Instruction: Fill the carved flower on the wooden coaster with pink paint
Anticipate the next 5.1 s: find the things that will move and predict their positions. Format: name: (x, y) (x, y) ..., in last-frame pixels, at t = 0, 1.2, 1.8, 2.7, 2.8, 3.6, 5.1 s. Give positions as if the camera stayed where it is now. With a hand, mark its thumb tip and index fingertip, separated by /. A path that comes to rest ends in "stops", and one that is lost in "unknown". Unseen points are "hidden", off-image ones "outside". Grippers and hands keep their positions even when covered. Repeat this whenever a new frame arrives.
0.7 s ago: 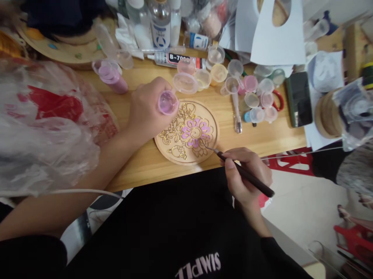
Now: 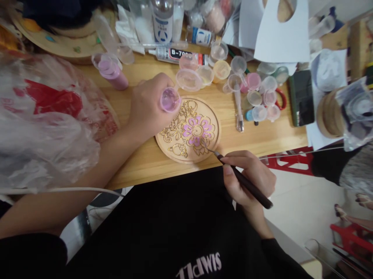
small lidded cup of pink paint: (170, 99) (171, 102) (173, 106) (173, 110) (173, 109) (168, 100) (173, 101)
palette knife with dark handle: (238, 175) (240, 175) (221, 141) (215, 109) (215, 109) (247, 147) (234, 176)
left hand: (176, 102)/(169, 97) (179, 105)/(171, 98) (182, 96)/(177, 103) (179, 100)/(177, 103) (180, 98)/(177, 102) (178, 96)/(169, 97) (176, 103)/(171, 99)
right hand: (224, 163)/(219, 168) (227, 164)/(222, 170) (203, 131)/(202, 130) (207, 96)/(207, 113) (209, 97)/(208, 115) (245, 139)/(243, 148) (221, 164)/(218, 167)

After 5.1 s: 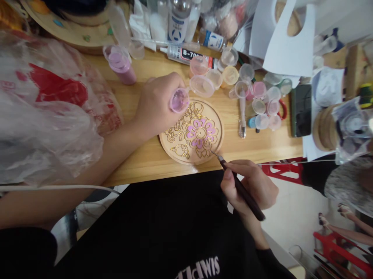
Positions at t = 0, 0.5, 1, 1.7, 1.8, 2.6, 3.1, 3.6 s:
palette knife with dark handle: (235, 181) (234, 178) (235, 178) (235, 181) (236, 180) (235, 179) (237, 180) (261, 151)
right hand: (223, 168)/(220, 171) (223, 167)/(219, 169) (224, 165)/(223, 169) (225, 168)/(223, 172) (226, 168)/(223, 173) (225, 167)/(223, 171) (227, 169)/(224, 173) (266, 143)/(254, 151)

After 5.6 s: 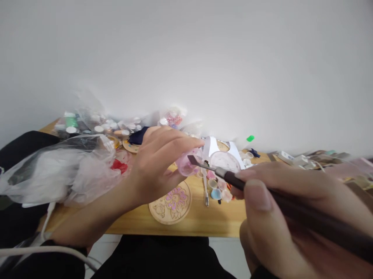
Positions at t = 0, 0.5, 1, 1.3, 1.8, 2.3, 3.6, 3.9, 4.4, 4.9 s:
small lidded cup of pink paint: (188, 163) (176, 161) (174, 164) (175, 167) (167, 175) (144, 179) stops
palette knife with dark handle: hidden (220, 158) (203, 161) (199, 164) (199, 174) (209, 202) (202, 221) (202, 221) (202, 220) (203, 217)
left hand: (196, 155)/(206, 150) (172, 152)/(186, 150) (171, 157)/(181, 153) (173, 162)/(184, 157) (170, 173)/(171, 170) (153, 178)/(148, 172) (157, 183)/(150, 173) (159, 185)/(148, 173) (158, 182)/(152, 173) (159, 186)/(149, 174)

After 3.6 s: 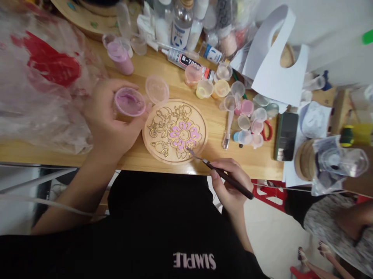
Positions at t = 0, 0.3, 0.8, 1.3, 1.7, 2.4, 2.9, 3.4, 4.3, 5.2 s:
palette knife with dark handle: (220, 172) (222, 173) (221, 172) (223, 167) (221, 166) (222, 168) (222, 165) (222, 167) (222, 164) (221, 164)
right hand: (212, 169)/(210, 168) (213, 170)/(211, 170) (212, 168)/(211, 168) (211, 164)/(211, 162) (210, 163)/(210, 161) (211, 163)/(212, 162) (210, 163)/(211, 161) stops

